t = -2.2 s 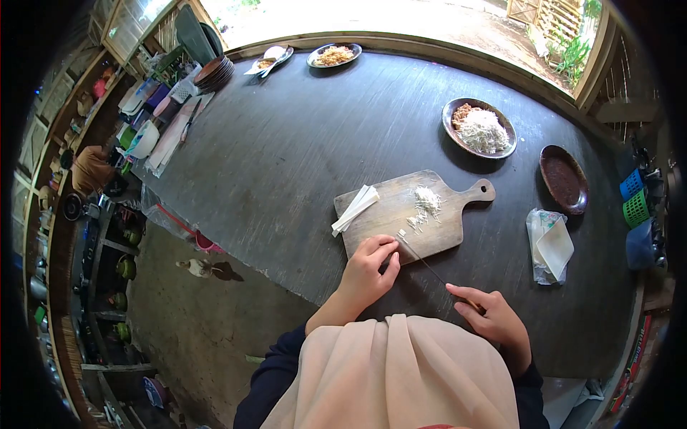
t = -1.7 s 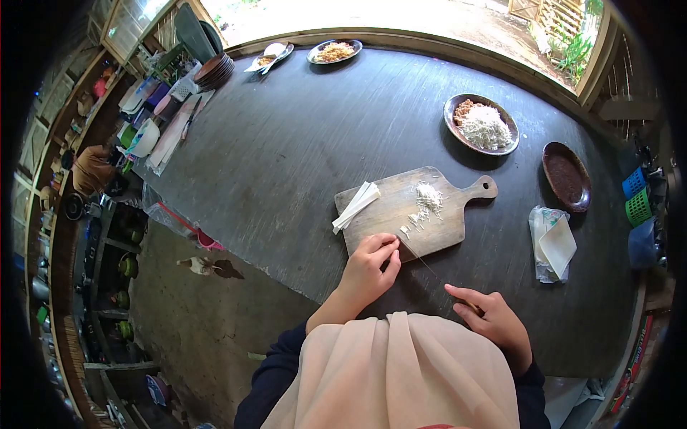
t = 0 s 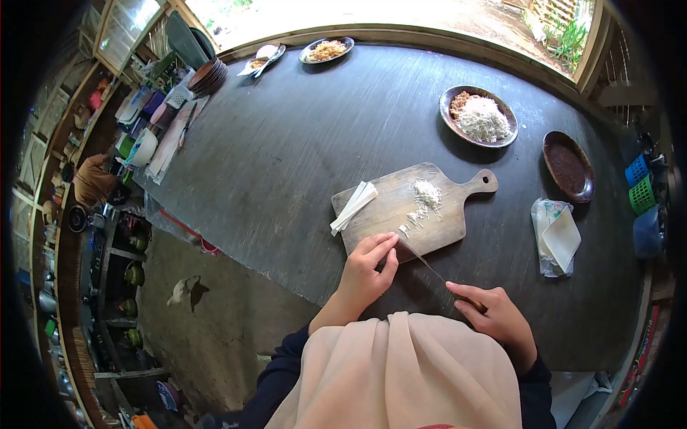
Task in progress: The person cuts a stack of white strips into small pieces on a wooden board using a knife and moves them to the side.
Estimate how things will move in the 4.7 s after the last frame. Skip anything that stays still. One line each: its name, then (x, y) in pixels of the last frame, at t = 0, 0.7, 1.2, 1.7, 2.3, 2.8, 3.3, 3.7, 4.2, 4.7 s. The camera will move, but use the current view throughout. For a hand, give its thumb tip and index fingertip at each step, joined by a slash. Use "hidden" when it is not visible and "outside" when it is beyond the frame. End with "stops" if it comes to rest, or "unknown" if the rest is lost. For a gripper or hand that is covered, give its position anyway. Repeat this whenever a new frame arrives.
right hand: (459, 305)/(450, 284) (458, 306)/(450, 284) (457, 306)/(448, 286) (458, 301)/(446, 282) (456, 297)/(443, 278) (461, 291)/(449, 271) (454, 305)/(444, 284) (450, 312)/(441, 290) (459, 308)/(447, 288) (461, 311)/(450, 290)

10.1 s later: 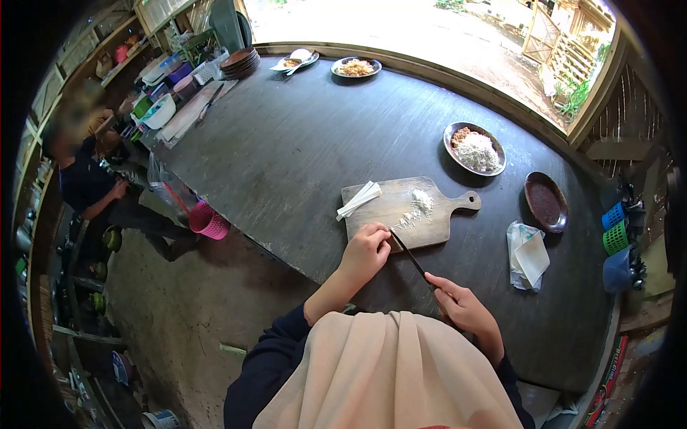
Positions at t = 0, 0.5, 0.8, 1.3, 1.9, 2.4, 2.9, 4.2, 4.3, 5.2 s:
left hand: (385, 242)/(387, 238) (386, 243)/(388, 236) (384, 243)/(387, 237) (384, 243)/(386, 237) (382, 243)/(387, 237) (382, 243)/(386, 237) (382, 243)/(386, 238) (387, 226)/(389, 223) (387, 226)/(389, 223) unknown

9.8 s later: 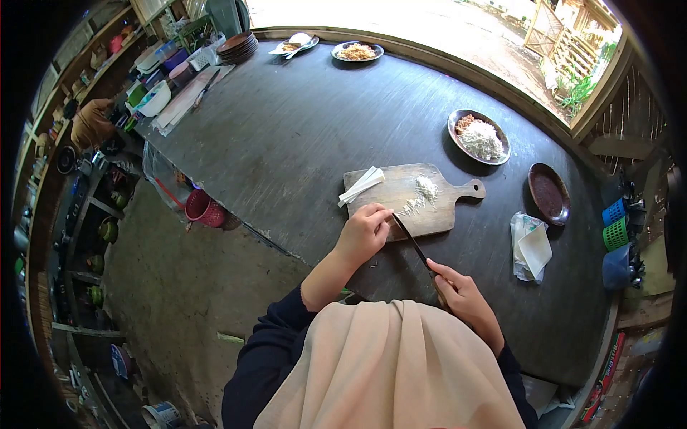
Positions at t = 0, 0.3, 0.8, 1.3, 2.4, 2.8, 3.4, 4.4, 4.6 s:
kitchen knife with wooden handle: (424, 261) (424, 260) (424, 260) (424, 260) (428, 262) (437, 267) (433, 259) (431, 259) (438, 251)
left hand: (385, 223)/(391, 213) (384, 222)/(391, 213) (384, 222)/(391, 213) (386, 223)/(390, 213) (388, 227)/(391, 219) (388, 228)/(390, 221) (389, 226)/(388, 219) (390, 228)/(381, 229) (390, 228)/(382, 228)
right hand: (437, 279)/(428, 261) (436, 280)/(428, 261) (437, 281)/(429, 262) (436, 278)/(429, 260) (442, 274)/(429, 259) (452, 280)/(439, 265) (446, 276)/(435, 260) (445, 272)/(433, 257) (451, 268)/(440, 252)

